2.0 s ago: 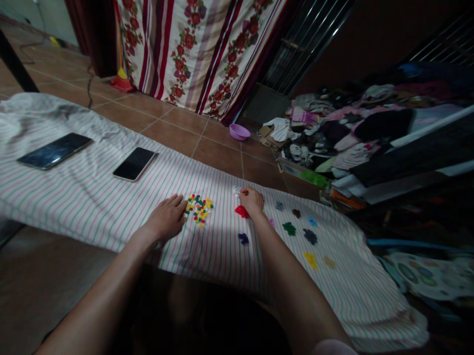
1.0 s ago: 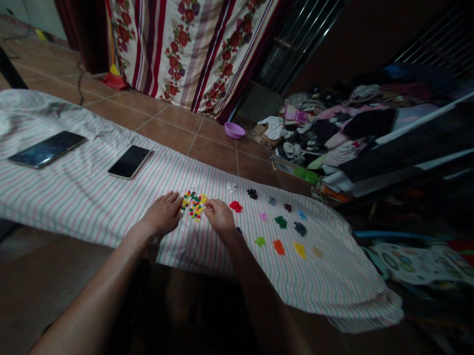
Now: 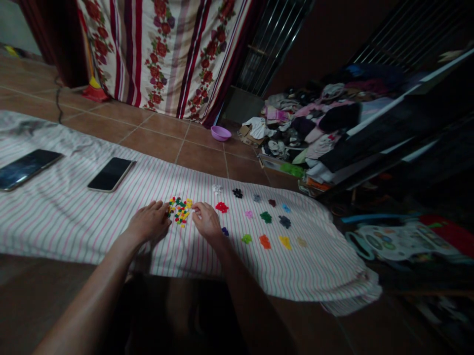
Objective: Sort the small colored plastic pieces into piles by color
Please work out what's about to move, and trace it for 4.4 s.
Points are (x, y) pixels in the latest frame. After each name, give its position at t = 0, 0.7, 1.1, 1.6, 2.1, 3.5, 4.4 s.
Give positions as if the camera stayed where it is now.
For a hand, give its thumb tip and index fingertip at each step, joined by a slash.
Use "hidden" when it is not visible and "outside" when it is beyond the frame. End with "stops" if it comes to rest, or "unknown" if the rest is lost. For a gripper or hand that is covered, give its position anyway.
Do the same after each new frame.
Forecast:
small white plastic piece: (193, 209) (217, 191) (218, 188) (218, 187) (218, 188) hidden hidden
right hand: (196, 214)/(190, 210) (221, 193)/(216, 191) (222, 188)/(217, 187) (222, 187)/(217, 186) (223, 188)/(218, 184) (193, 216)/(187, 214) (192, 220)/(189, 220)

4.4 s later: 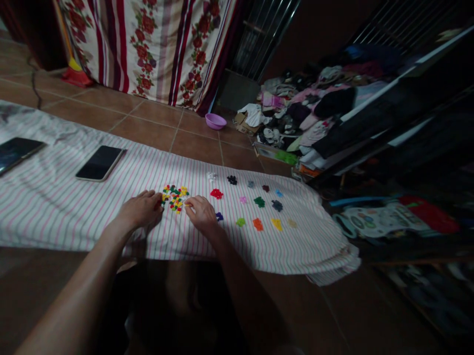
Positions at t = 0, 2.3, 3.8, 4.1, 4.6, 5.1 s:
small yellow plastic piece: (186, 204) (280, 224) hidden hidden hidden hidden
right hand: (188, 206)/(184, 207) (284, 228)/(277, 224) (240, 222)/(235, 225) (223, 221)/(218, 222) (191, 209)/(188, 211) (183, 209)/(176, 208)

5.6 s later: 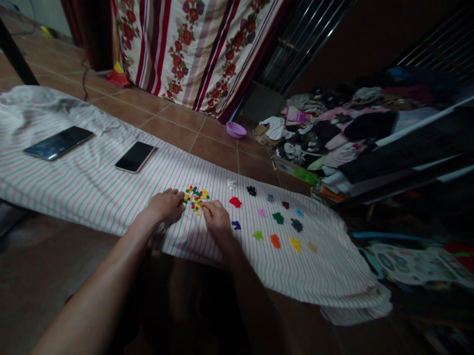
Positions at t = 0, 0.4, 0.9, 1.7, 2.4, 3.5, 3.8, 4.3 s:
small red plastic piece: (201, 206) (220, 199) (237, 199) (238, 199) (237, 199) hidden hidden hidden
left hand: (182, 205)/(184, 200) (182, 205)/(184, 200) (182, 205)/(184, 200) (182, 205)/(184, 199) (176, 201)/(178, 206) (165, 205)/(173, 209) (169, 207)/(174, 208) (171, 205)/(172, 209)
right hand: (205, 208)/(199, 205) (221, 202)/(217, 202) (241, 201)/(234, 199) (241, 202)/(235, 199) (241, 201)/(234, 199) (208, 203)/(201, 200) stops

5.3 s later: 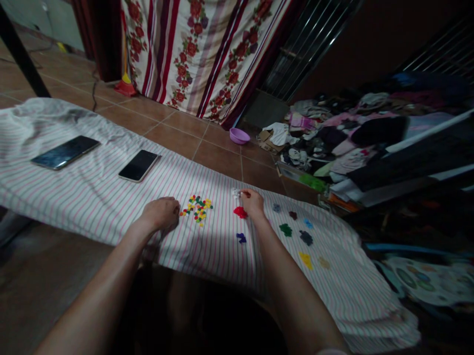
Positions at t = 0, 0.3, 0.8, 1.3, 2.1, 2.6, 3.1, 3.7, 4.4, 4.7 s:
small dark green plastic piece: hidden hidden hidden hidden hidden hidden (211, 210) (233, 212) (273, 226) (288, 226)

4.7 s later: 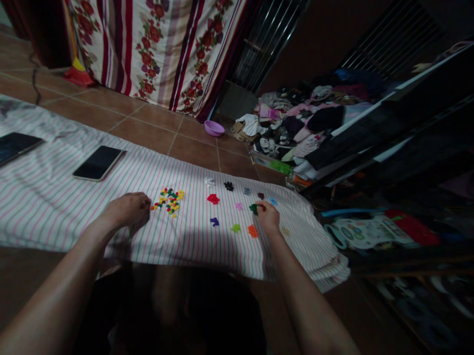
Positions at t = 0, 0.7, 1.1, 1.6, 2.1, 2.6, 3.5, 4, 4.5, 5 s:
small dark green plastic piece: hidden hidden hidden hidden hidden hidden (175, 201) (183, 197) (210, 193) (243, 197)
right hand: (260, 208)/(254, 205) (260, 206)/(255, 207) (261, 207)/(255, 205) (246, 195)/(240, 192) (208, 196)/(202, 195) (182, 204)/(176, 203) (177, 204)/(177, 202) (185, 201)/(182, 198) (213, 194)/(209, 193) (244, 199)/(241, 196)

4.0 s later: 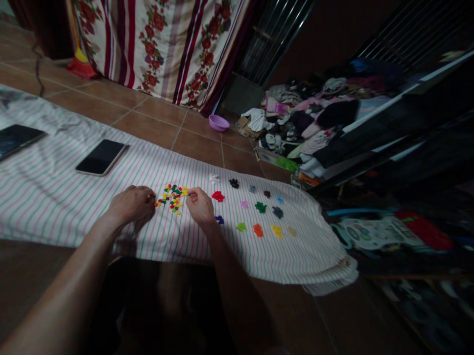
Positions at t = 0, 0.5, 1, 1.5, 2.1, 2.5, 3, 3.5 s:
small dark green plastic piece: (187, 194) (215, 190) (249, 195) (264, 206) (263, 205) hidden hidden hidden
right hand: (189, 199)/(187, 195) (218, 192)/(214, 190) (251, 197)/(247, 194) (267, 209)/(264, 206) (266, 207)/(262, 204) (266, 204)/(261, 201) (225, 198)/(220, 195) (188, 205)/(182, 201)

